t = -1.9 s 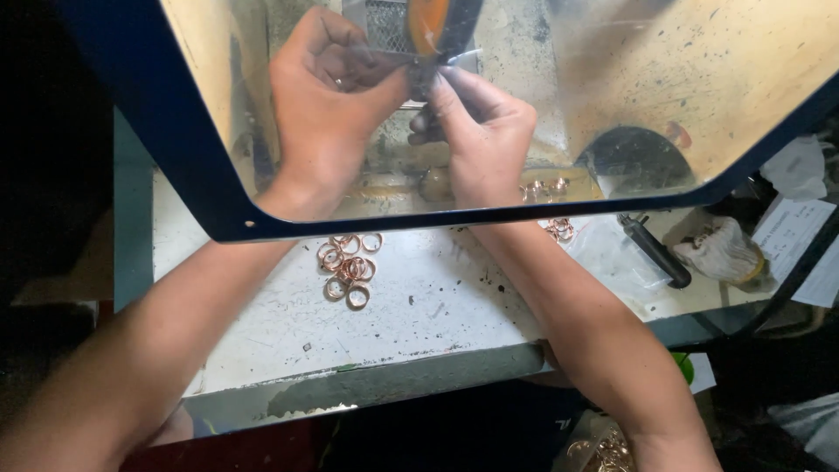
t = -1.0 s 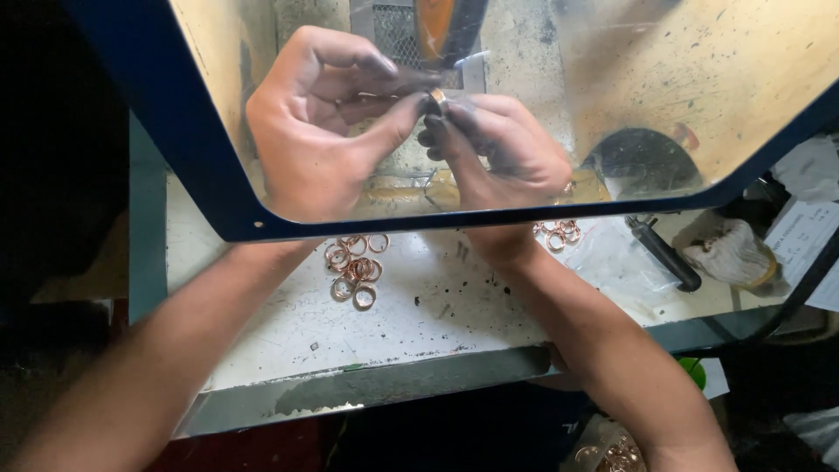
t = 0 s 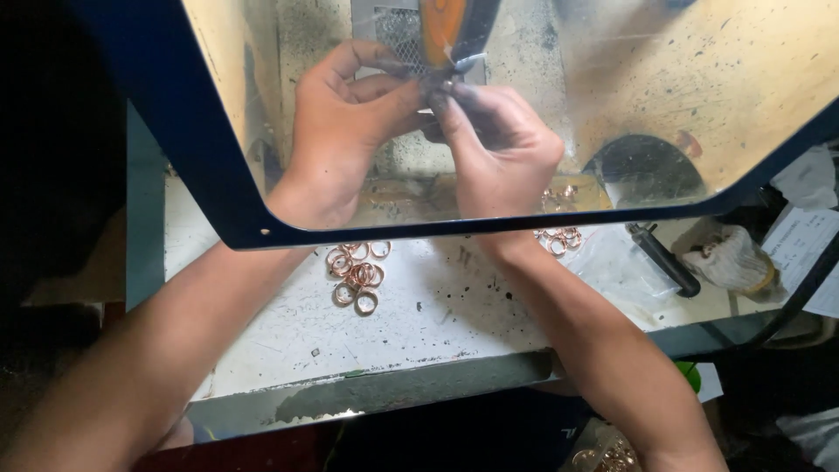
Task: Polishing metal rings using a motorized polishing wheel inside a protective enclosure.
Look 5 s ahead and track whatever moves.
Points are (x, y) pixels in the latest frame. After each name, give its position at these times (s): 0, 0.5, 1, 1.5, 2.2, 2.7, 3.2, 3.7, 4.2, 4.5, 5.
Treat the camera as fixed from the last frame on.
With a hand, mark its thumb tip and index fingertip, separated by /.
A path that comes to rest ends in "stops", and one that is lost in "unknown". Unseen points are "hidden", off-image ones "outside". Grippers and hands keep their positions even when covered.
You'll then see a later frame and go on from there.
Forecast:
rose-gold metal ring: (444, 85) (440, 83) (434, 82) (441, 86) (448, 87) (445, 86) (448, 90) (432, 89) (458, 109) (462, 107) (446, 87)
left hand: (432, 84)/(403, 65) (432, 84)/(400, 73) (430, 81)/(397, 72) (432, 90)/(391, 72) (440, 82)/(402, 73) (439, 79)/(409, 75) (440, 84)/(412, 81) (431, 83)/(402, 79) (444, 115)/(434, 68) (453, 118)/(449, 90) (442, 81)/(454, 85)
right hand: (437, 96)/(442, 84) (437, 94)/(442, 83) (434, 92)/(440, 83) (433, 114)/(443, 100) (441, 105)/(447, 92) (438, 97)/(443, 86) (443, 100)/(450, 88) (440, 101)/(443, 89) (455, 128)/(472, 102) (460, 130)/(473, 106) (448, 102)/(453, 93)

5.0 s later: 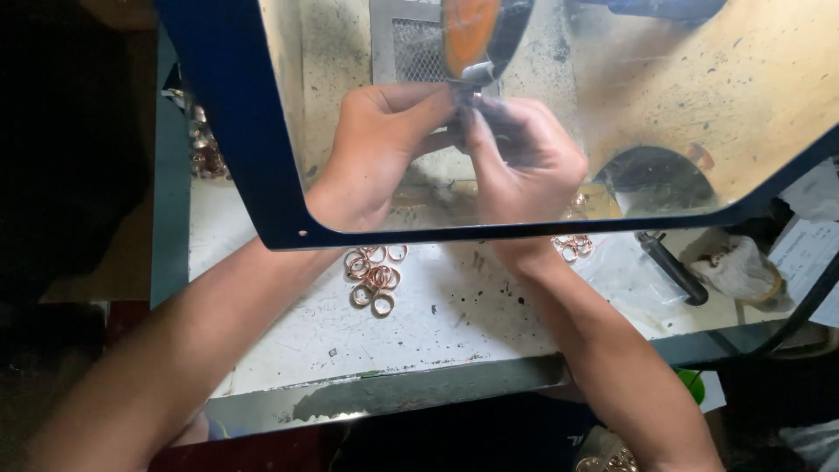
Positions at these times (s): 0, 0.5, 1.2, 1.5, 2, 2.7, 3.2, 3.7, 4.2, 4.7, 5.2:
rose-gold metal ring: (467, 93) (452, 94) (478, 110) (476, 101) (451, 94) (455, 95) (473, 102) (476, 97) (453, 87) (471, 93) (472, 98)
left hand: (465, 88)/(474, 91) (463, 80)/(457, 80) (474, 123)/(465, 104) (470, 107)/(462, 100) (463, 88)/(458, 89) (461, 83)/(457, 87) (465, 106)/(466, 87) (465, 102)/(454, 79) (450, 87)/(411, 52) (460, 88)/(424, 62) (469, 91)/(426, 83)
right hand: (468, 108)/(473, 99) (462, 101)/(465, 96) (489, 114)/(489, 99) (479, 110)/(484, 97) (467, 91)/(469, 86) (465, 98)/(465, 92) (482, 110)/(483, 95) (475, 113)/(478, 91) (456, 97)/(453, 91) (463, 114)/(474, 96) (470, 112)/(480, 98)

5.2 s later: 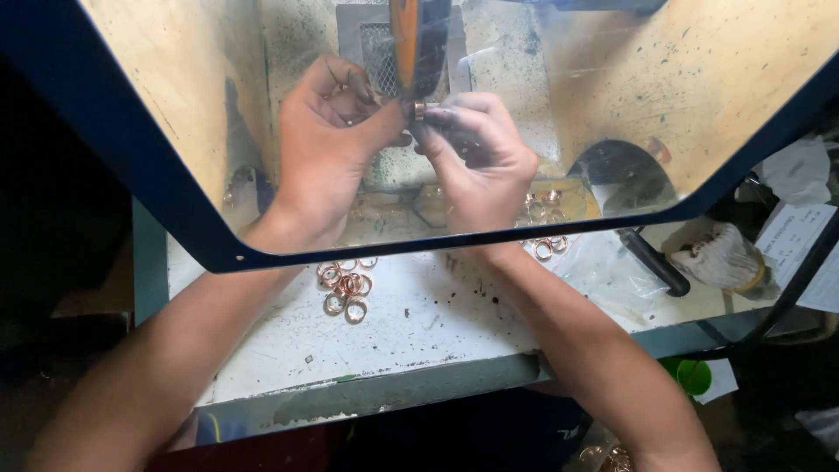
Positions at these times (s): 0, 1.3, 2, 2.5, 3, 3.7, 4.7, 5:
rose-gold metal ring: (418, 110) (410, 105) (422, 130) (421, 110) (412, 102) (376, 104) stops
green polishing compound bar: hidden (425, 155) (425, 155) hidden hidden (433, 134) (419, 146) (416, 146)
left hand: (415, 104)/(371, 100) (406, 104)/(372, 97) (415, 132)/(417, 111) (421, 110)/(425, 108) (410, 105)/(416, 104) (374, 107)/(380, 103) (367, 94)/(370, 80) (365, 98)/(368, 88)
right hand: (418, 124)/(426, 110) (408, 115)/(406, 109) (421, 150)/(425, 141) (423, 109)/(430, 108) (412, 106)/(412, 98) (428, 136)/(430, 94) (394, 121)/(414, 91) (387, 125)/(412, 92)

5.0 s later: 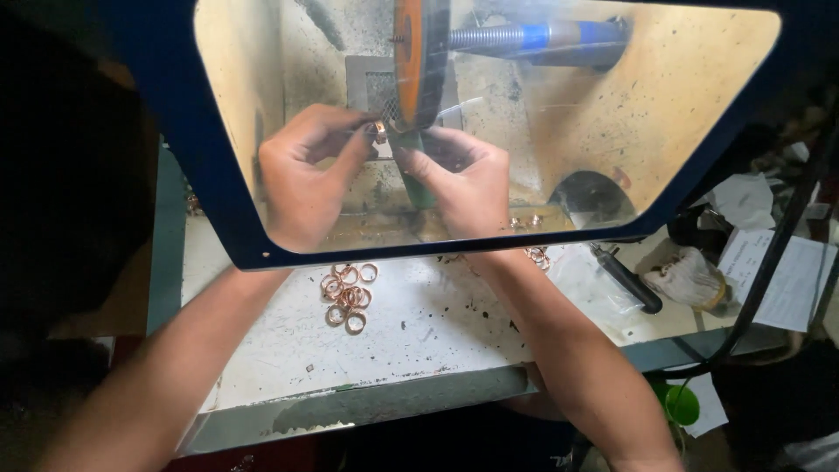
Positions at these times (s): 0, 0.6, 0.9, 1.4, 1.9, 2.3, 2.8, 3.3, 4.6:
rose-gold metal ring: (379, 130) (382, 130) (392, 136) (416, 140) (413, 138) (413, 134) (408, 141) (416, 152) (406, 137)
green polishing compound bar: (414, 168) (440, 162) (438, 171) (438, 171) (438, 171) (438, 171) (438, 171) (438, 171) hidden
left hand: (373, 127)/(375, 119) (375, 129)/(374, 122) (389, 135)/(390, 133) (413, 137)/(420, 135) (407, 136)/(414, 145) (402, 135)/(411, 147) (402, 144)/(403, 144) (411, 150)/(410, 144) (403, 132)/(395, 132)
right hand: (389, 151)/(410, 126) (431, 171)/(435, 148) (411, 161)/(413, 142) (415, 146)/(418, 144) (415, 146)/(419, 138) (412, 141)/(414, 139) (412, 153)/(411, 150) (414, 164)/(423, 157) (403, 152)/(405, 139)

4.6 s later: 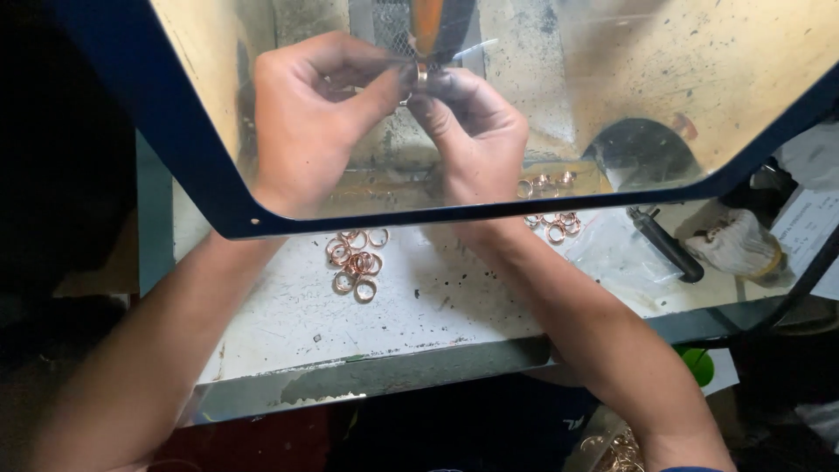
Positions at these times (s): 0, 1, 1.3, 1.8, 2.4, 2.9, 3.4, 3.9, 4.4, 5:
rose-gold metal ring: (419, 76) (428, 76) (426, 71) (433, 90) (432, 77) stops
left hand: (416, 69)/(406, 69) (426, 71)/(384, 65) (424, 68)/(387, 60) (429, 84)/(404, 50) (425, 76)/(393, 65) (427, 70)/(400, 61) stops
right hand: (415, 96)/(417, 79) (426, 86)/(428, 75) (421, 80)/(424, 70) (428, 108)/(431, 101) (430, 85)/(432, 79) (427, 79)/(422, 75) (421, 86)/(425, 73) (413, 94)/(424, 76) (420, 83)/(420, 73) (424, 84)/(424, 74)

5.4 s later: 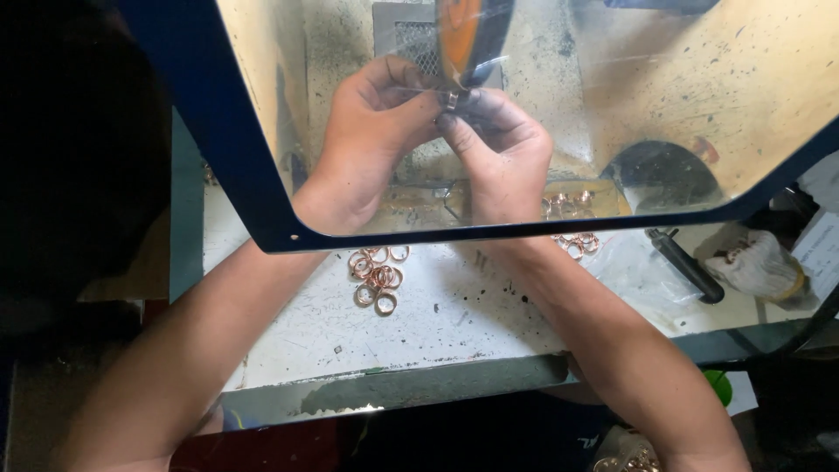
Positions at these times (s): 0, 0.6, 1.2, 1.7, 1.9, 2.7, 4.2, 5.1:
rose-gold metal ring: (450, 100) (454, 99) (454, 95) (451, 107) (457, 100) (448, 98) (451, 117) (439, 97)
left hand: (451, 97)/(425, 88) (453, 97)/(428, 90) (452, 95)/(428, 89) (437, 125)/(435, 80) (446, 118)/(444, 86) (440, 104)/(425, 105) (435, 120)/(436, 111) (442, 110)/(432, 75)
right hand: (438, 115)/(447, 96) (445, 112)/(447, 97) (449, 108)/(448, 97) (462, 116)/(456, 102) (467, 110)/(448, 102) (462, 102)/(443, 100) (464, 123)/(448, 110) (452, 110)/(442, 94)

